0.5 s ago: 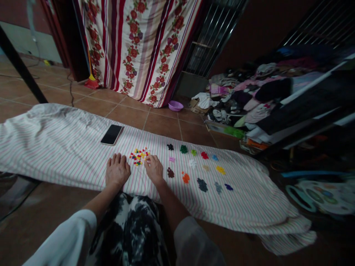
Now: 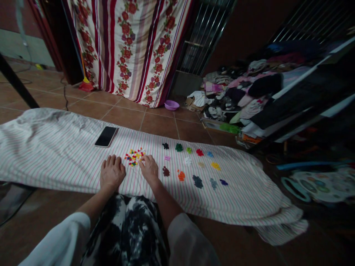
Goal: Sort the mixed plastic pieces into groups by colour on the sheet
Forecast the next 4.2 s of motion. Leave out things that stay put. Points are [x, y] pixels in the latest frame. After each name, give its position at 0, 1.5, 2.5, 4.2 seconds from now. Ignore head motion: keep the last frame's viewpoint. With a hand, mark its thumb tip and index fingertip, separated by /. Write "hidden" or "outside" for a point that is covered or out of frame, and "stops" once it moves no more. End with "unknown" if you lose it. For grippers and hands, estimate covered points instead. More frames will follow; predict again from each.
small yellow plastic piece: hidden [142, 157] [191, 154] hidden
right hand: [141, 161]/[140, 161] [143, 161]/[142, 160] [192, 157]/[189, 154] [205, 153]/[203, 151]

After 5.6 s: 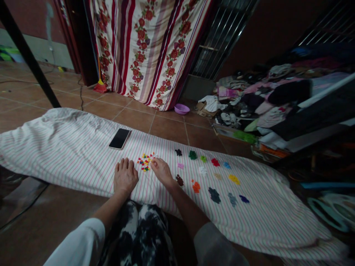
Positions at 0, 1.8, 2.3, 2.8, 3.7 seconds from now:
small yellow plastic piece: [151, 160] [240, 182] [238, 180] hidden hidden
right hand: [152, 164]/[151, 166] [244, 187]/[238, 181] [240, 186]/[235, 178] unknown

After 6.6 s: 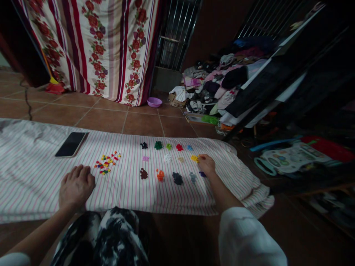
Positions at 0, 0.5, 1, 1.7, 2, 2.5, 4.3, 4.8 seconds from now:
small yellow plastic piece: hidden hidden hidden hidden hidden [121, 155] [199, 157] hidden

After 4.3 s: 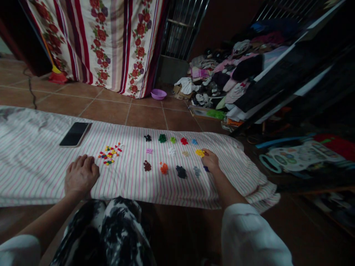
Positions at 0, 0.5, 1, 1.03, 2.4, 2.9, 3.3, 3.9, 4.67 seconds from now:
small yellow plastic piece: hidden hidden hidden hidden hidden hidden [116, 157] [139, 149] [208, 151]
right hand: [203, 155]/[200, 150] [202, 157]/[201, 149] [205, 153]/[202, 147] [203, 152]/[200, 146] [113, 161]/[111, 155] [120, 154]/[117, 152] [117, 157]/[114, 154] [139, 152]/[137, 148] [208, 153]/[205, 150]

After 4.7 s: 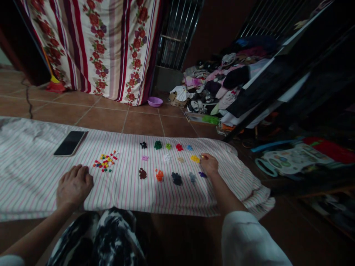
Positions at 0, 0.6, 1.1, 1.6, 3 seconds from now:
right hand: [202, 159]/[199, 156] [199, 162]/[196, 156] [197, 154]/[195, 153] [128, 163]/[125, 162] [112, 160]/[112, 161]

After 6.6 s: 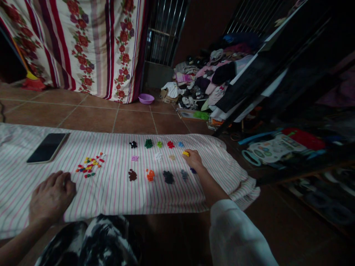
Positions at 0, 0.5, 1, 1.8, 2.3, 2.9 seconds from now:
right hand: [183, 156]/[185, 152] [192, 161]/[192, 155] [195, 158]/[192, 154] [194, 159]/[192, 153] [184, 161]/[178, 160] [126, 173]/[119, 174]

